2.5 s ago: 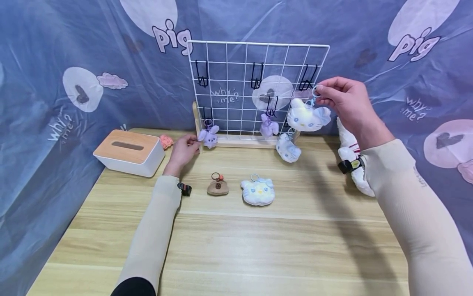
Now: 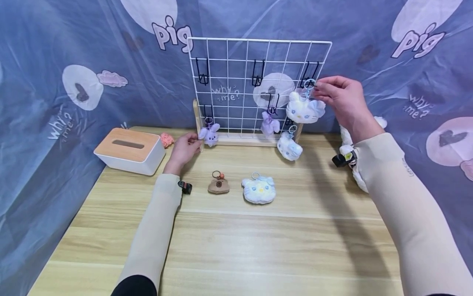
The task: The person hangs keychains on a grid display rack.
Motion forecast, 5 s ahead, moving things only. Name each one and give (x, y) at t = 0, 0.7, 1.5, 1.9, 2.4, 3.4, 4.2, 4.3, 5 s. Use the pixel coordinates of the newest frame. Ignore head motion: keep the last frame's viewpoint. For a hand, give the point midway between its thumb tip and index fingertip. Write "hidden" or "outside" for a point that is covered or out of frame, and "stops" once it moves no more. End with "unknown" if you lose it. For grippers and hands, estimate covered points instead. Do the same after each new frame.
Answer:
right hand: (323, 81) (326, 97) (298, 124) (289, 133) (275, 150) (261, 170) (259, 176) stops

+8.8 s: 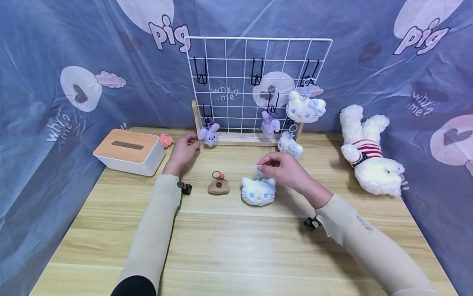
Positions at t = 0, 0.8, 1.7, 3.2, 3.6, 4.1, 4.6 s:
white Hello Kitty plush keychain: (259, 192) (257, 176) (261, 159) (257, 122) (253, 113) (256, 109) (258, 107)
right hand: (264, 169) (266, 159) (271, 142) (265, 93) (265, 83) (267, 79) (266, 78)

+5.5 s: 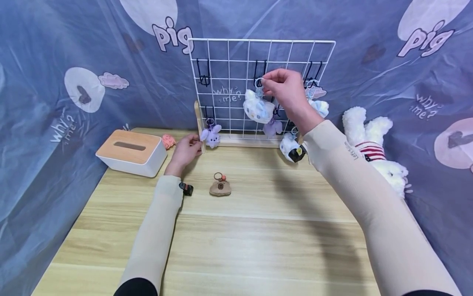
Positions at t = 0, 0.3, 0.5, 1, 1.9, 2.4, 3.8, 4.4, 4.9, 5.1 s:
right hand: (266, 78) (266, 79) (267, 80) (271, 82) (266, 102) (253, 116) (225, 158) (221, 168) (220, 174) (219, 176)

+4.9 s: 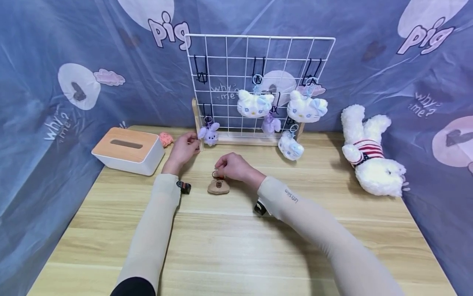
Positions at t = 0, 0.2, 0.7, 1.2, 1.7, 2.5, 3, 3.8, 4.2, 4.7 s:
brown plush keychain: (218, 187) (218, 187) (218, 188) (218, 188) (218, 187) (218, 187) (218, 186) (218, 186) (217, 177) (211, 165)
right hand: (218, 173) (218, 175) (218, 176) (219, 176) (219, 174) (218, 170) (219, 170) (221, 169) (218, 167) (211, 156)

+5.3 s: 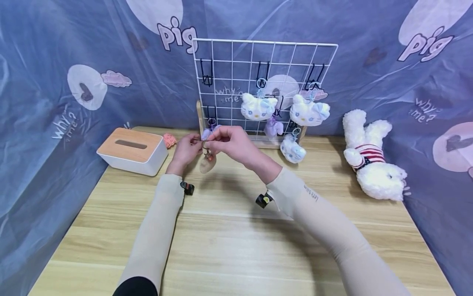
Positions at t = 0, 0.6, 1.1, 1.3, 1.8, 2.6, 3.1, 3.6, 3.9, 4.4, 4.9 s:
brown plush keychain: (208, 163) (204, 148) (205, 132) (203, 128) (202, 117) (203, 111) (205, 111) (208, 108) (211, 105) stops
right hand: (210, 145) (205, 125) (204, 109) (205, 105) (205, 89) (207, 82) (210, 82) (211, 79) (212, 78) (213, 79) (215, 88)

